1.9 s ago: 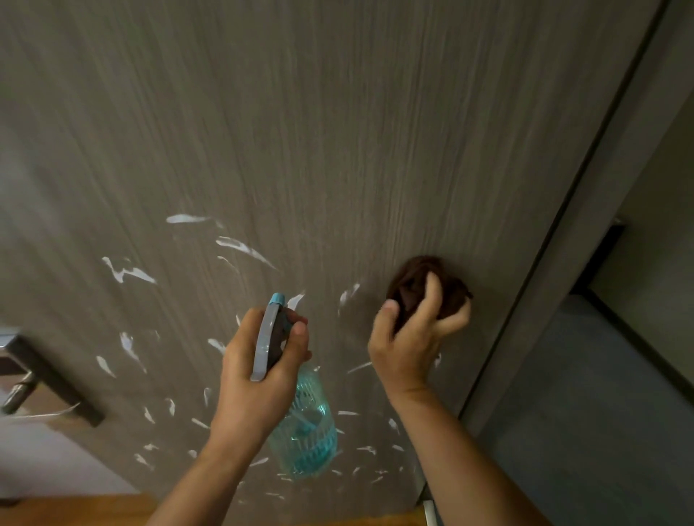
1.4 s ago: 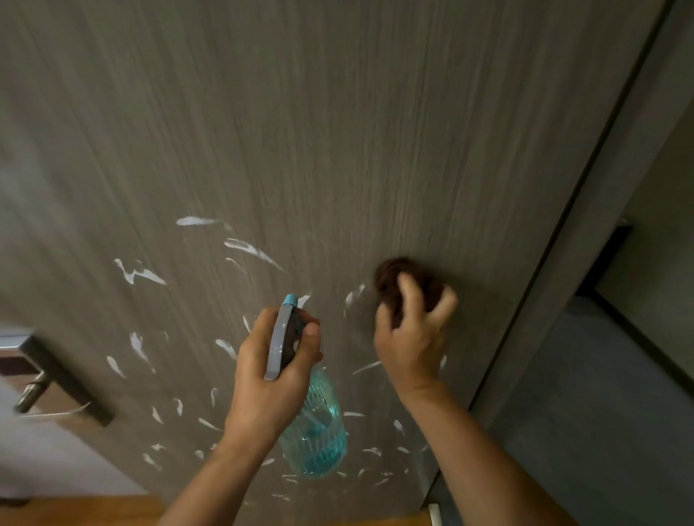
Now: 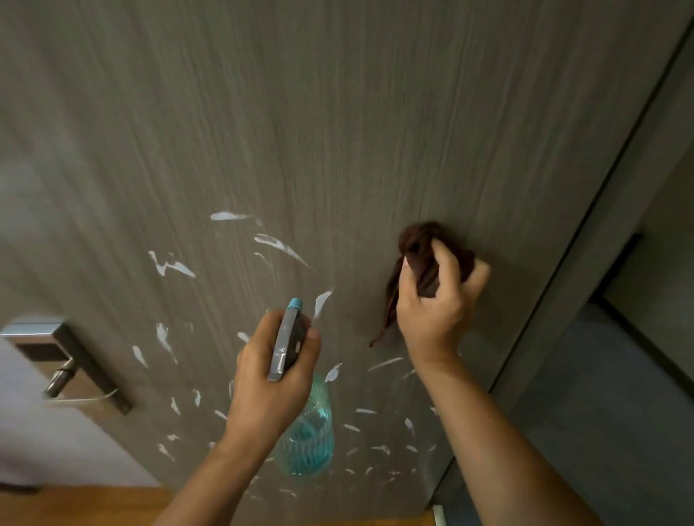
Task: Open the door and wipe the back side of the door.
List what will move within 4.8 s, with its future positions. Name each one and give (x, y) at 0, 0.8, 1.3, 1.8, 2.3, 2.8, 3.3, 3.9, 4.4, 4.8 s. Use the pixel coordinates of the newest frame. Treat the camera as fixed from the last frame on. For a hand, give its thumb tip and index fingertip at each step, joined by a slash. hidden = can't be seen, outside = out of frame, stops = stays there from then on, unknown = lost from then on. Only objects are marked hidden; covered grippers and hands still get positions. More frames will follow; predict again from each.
teal spray bottle: (304, 407) (321, 407) (221, 396) (192, 403) (167, 382) (166, 372) (157, 376) (111, 394) (170, 393) (182, 377)
brown cleaning cloth: (429, 260) (405, 271) (377, 222) (322, 233) (296, 241) (289, 232) (229, 249) (270, 194) (202, 253) (223, 261)
left hand: (312, 329)/(309, 332) (321, 322)/(319, 326) (238, 299)/(228, 309) (213, 302)/(203, 311) (185, 281)/(174, 288) (182, 280)/(174, 282) (173, 284)/(163, 286) (133, 289)/(123, 291) (179, 289)/(175, 297) (187, 277)/(193, 278)
right hand: (412, 263)/(432, 247) (387, 279)/(407, 258) (357, 224)/(384, 199) (300, 249)/(320, 218) (281, 257)/(293, 227) (273, 242)/(287, 218) (224, 273)/(219, 237) (253, 202)/(270, 183) (214, 228)/(203, 220) (198, 262)/(233, 213)

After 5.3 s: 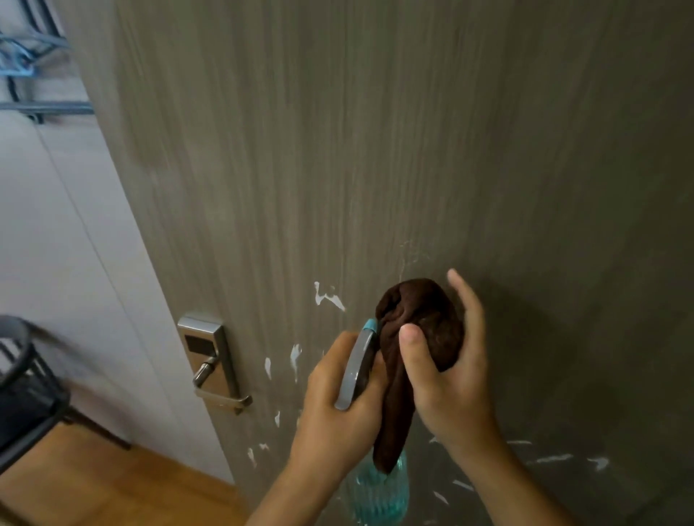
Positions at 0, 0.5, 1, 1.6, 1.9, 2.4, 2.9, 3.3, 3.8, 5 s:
teal spray bottle: (373, 456) (307, 397) (290, 408) (281, 427) (290, 423) (229, 419) (230, 414) (227, 411) (205, 423) (246, 478)
brown cleaning cloth: (416, 331) (459, 264) (457, 241) (423, 259) (412, 280) (343, 310) (331, 308) (315, 340) (306, 367) (302, 389)
left hand: (385, 350)/(387, 361) (328, 313)/(332, 318) (315, 320)/(317, 325) (309, 336)/(305, 348) (317, 338)/(311, 350) (261, 335)/(254, 349) (258, 330)/(254, 340) (253, 327)/(249, 336) (231, 339)/(228, 347) (277, 398)/(278, 397)
right hand: (404, 330)/(440, 281) (440, 267)/(504, 239) (438, 234)/(489, 205) (405, 263)/(451, 229) (395, 290)/(437, 253) (340, 320)/(354, 280) (326, 307)/(348, 278) (310, 351)/(320, 315) (299, 374)/(313, 343) (284, 407)/(331, 392)

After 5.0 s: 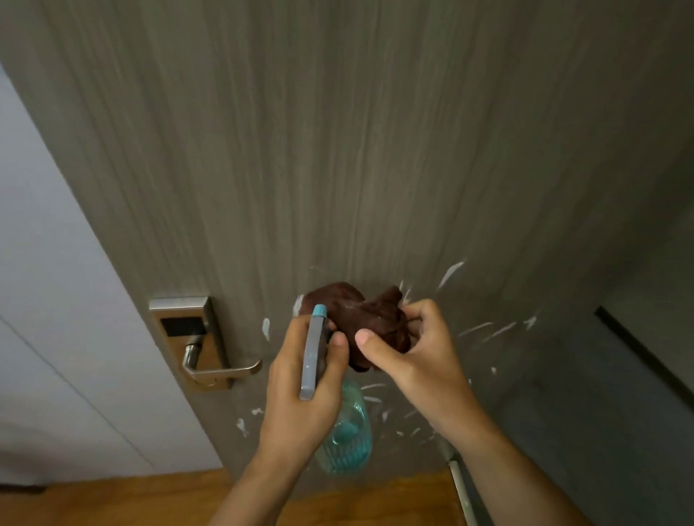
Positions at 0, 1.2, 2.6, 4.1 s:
teal spray bottle: (342, 410) (445, 410) (410, 358) (362, 392)
brown cleaning cloth: (363, 320) (495, 345) (519, 263) (459, 268)
left hand: (343, 335)/(342, 334) (451, 347)/(445, 347) (449, 318)/(440, 324) (383, 355)/(385, 352)
right hand: (355, 339)/(386, 316) (482, 349)/(486, 322) (499, 274)/(532, 247) (446, 284)/(462, 260)

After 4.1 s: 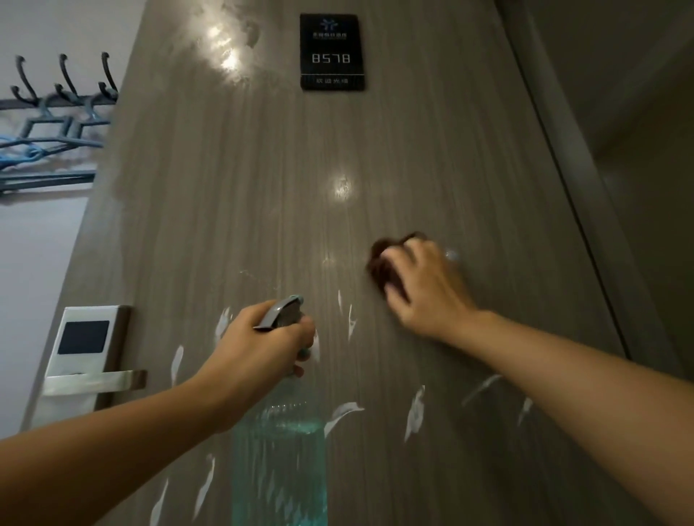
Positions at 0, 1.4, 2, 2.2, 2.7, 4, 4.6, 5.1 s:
teal spray bottle: (281, 434) (268, 459) (182, 439) (157, 441) (121, 463) (112, 471) (102, 476) outside
brown cleaning cloth: (390, 264) (417, 284) (369, 246) (307, 238) (239, 228) (290, 340) (338, 277) (259, 315)
left hand: (303, 329)/(309, 335) (295, 342)/(300, 346) (217, 323)/(217, 335) (192, 328)/(194, 331) (166, 351)/(168, 350) (168, 350)/(168, 352) (167, 358)/(168, 356) (148, 453)/(149, 450)
right hand: (387, 288)/(391, 257) (403, 298)/(415, 283) (356, 255)/(366, 243) (295, 250)/(304, 244) (229, 245)/(237, 235) (293, 372)/(286, 345) (326, 296)/(329, 276) (260, 344)/(253, 317)

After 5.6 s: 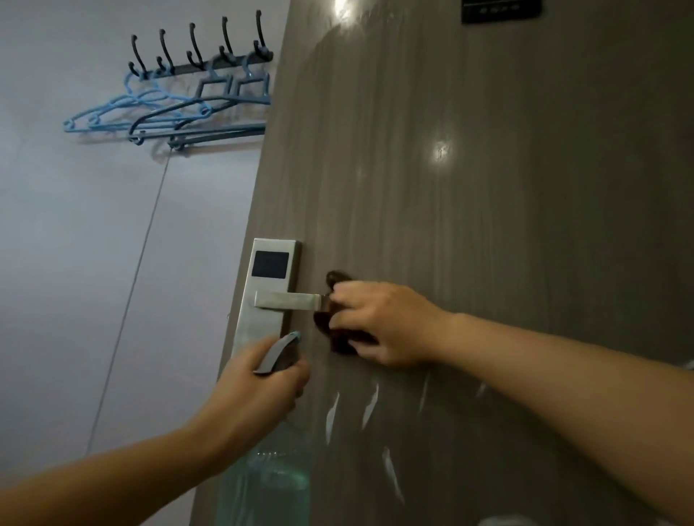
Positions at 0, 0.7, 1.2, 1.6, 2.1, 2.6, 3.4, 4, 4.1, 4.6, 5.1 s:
teal spray bottle: (269, 461) (271, 458) (319, 450) (384, 445) (571, 470) (543, 472) (433, 460) (443, 457) (439, 458) (418, 477) (577, 491)
brown cleaning cloth: (340, 317) (348, 318) (391, 295) (476, 267) outside (604, 255) (518, 289) (541, 259) (540, 268) (449, 314) outside
left hand: (307, 368)/(308, 359) (313, 365)/(312, 357) (355, 343)/(355, 336) (414, 335)/(411, 335) (580, 358)/(574, 366) (553, 353)/(550, 359) (452, 353)/(455, 357) (465, 352)/(467, 357) (460, 355)/(462, 359) (442, 367)/(444, 361) (592, 377)/(585, 381)
right hand: (353, 344)/(337, 324) (361, 347)/(347, 333) (394, 326)/(385, 299) (470, 292)/(475, 271) outside (604, 271)/(596, 239) (510, 302)/(510, 261) (549, 276)/(529, 250) (546, 299)/(526, 259) (452, 344)/(443, 313) (691, 312)/outside

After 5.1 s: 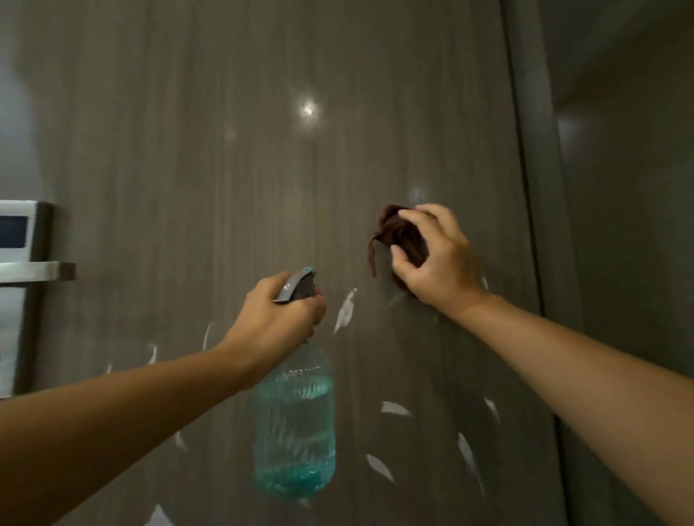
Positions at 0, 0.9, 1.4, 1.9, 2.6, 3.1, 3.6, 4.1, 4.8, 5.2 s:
teal spray bottle: (296, 396) (474, 395) (434, 401) (415, 384) (393, 393) (365, 397) (362, 403) (358, 417) (351, 423) (358, 421)
brown cleaning cloth: (403, 239) (499, 231) (460, 299) (455, 296) (477, 259) (469, 275) (454, 296) (436, 347) (464, 349) (447, 340)
left hand: (318, 306)/(316, 309) (481, 310)/(477, 321) (454, 317)/(450, 319) (438, 301)/(425, 309) (410, 311)/(409, 319) (378, 313)/(381, 318) (379, 320)/(379, 323) (375, 338)/(379, 338) (369, 340)/(372, 341) (379, 336)/(379, 339)
right hand: (399, 247)/(407, 216) (502, 237)/(497, 207) (463, 318)/(455, 292) (464, 314)/(450, 287) (472, 278)/(471, 254) (465, 296)/(461, 273) (455, 319)/(450, 290) (442, 369)/(432, 348) (463, 367)/(454, 318) (442, 347)/(451, 319)

